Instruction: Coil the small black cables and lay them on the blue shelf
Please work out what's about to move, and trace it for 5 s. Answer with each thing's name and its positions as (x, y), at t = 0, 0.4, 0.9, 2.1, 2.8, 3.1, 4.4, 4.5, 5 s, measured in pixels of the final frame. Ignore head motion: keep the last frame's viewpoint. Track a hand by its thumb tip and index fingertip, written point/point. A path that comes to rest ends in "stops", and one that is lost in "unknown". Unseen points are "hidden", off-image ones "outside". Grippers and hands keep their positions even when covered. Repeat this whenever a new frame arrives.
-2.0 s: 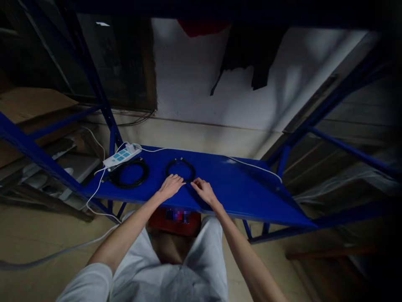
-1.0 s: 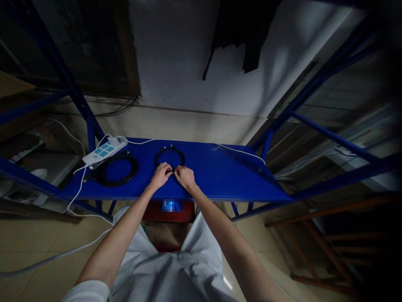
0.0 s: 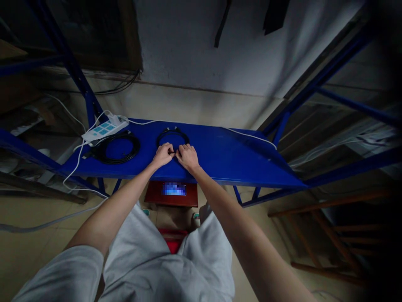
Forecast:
left hand: (173, 154)/(172, 154) (172, 154)/(172, 153) (173, 153)/(172, 153) (172, 153)/(172, 152) (172, 153)/(173, 152) (173, 153)/(175, 151) (177, 153)/(180, 153) stops

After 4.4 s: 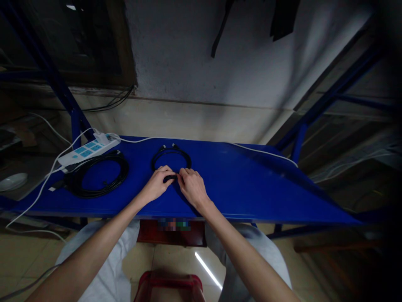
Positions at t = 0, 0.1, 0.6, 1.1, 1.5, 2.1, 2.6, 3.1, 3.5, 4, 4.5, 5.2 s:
right hand: (179, 174)/(179, 177) (179, 174)/(180, 177) (180, 176)/(180, 177) (179, 177)/(177, 177) (180, 176)/(178, 177) (183, 176)/(180, 178) (187, 175)/(185, 177) (184, 176)/(184, 180) (184, 176)/(183, 179) (185, 177)/(182, 179) (183, 181)/(182, 183) (183, 177)/(182, 179)

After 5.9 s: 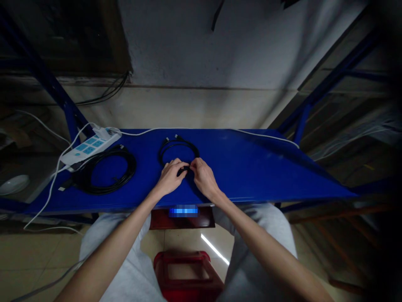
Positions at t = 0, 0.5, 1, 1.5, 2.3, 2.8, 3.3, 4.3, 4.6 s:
small coiled black cable: (178, 154) (183, 157) (182, 159) (187, 161) (175, 148) stops
loosely coiled black cable: (107, 169) (107, 169) (107, 169) (107, 169) (107, 169) (107, 169) (107, 168) (119, 128) (187, 152)
left hand: (185, 170)/(189, 167) (187, 172)/(186, 170) (187, 173)/(187, 171) (183, 175)/(190, 173) (172, 169)/(182, 162) (170, 161)/(173, 152) (120, 174)/(120, 170) (129, 150)/(124, 158) (192, 168)/(188, 171)
right hand: (194, 167)/(190, 168) (196, 169)/(195, 171) (225, 150)/(224, 150) (236, 152)/(235, 152) (232, 155)/(237, 150) (226, 157)/(227, 146) (213, 162)/(208, 153) (213, 163)/(208, 154) (222, 156)/(218, 151)

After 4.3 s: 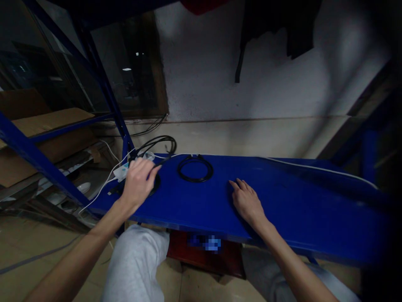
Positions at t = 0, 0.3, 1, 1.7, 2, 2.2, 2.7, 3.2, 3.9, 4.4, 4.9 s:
loosely coiled black cable: (154, 151) (206, 176) (205, 177) stops
left hand: (158, 166)/(153, 173) (209, 191)/(205, 194) (211, 197)/(219, 192) (210, 193)/(213, 193) (209, 194)/(212, 192) (209, 194)/(212, 193) stops
right hand: (236, 191)/(230, 181) (245, 185)/(240, 179) (217, 193)/(221, 194) (214, 190)/(212, 192) (215, 190)/(211, 192) (216, 190)/(211, 192) (215, 192)/(208, 193) (213, 193)/(210, 193) (214, 197)/(211, 193) (213, 195)/(210, 190) (217, 193)/(211, 186)

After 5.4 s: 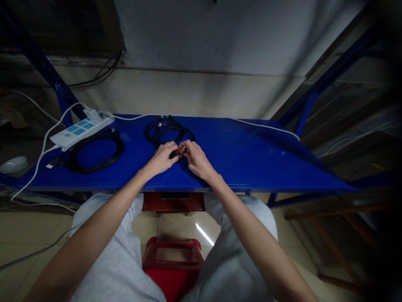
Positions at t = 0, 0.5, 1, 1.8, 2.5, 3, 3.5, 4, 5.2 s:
right hand: (188, 155)/(179, 150) (183, 155)/(180, 154) (181, 150)/(187, 149) (186, 151)/(183, 154) (179, 153)/(183, 155) (181, 153)/(181, 153) (183, 155)/(178, 155) stops

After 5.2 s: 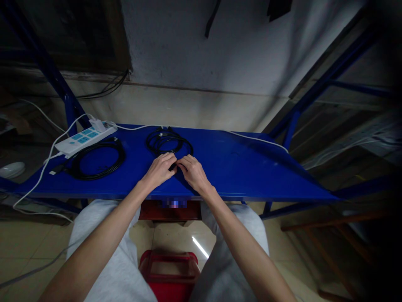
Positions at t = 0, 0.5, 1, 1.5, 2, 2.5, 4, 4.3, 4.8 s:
right hand: (180, 164)/(175, 165) (182, 164)/(175, 155) (179, 162)/(182, 163) (181, 161)/(182, 164) (183, 161)/(182, 162) (185, 163)/(180, 162) (183, 164)/(179, 163) (184, 165)/(178, 163) (180, 163)/(178, 157)

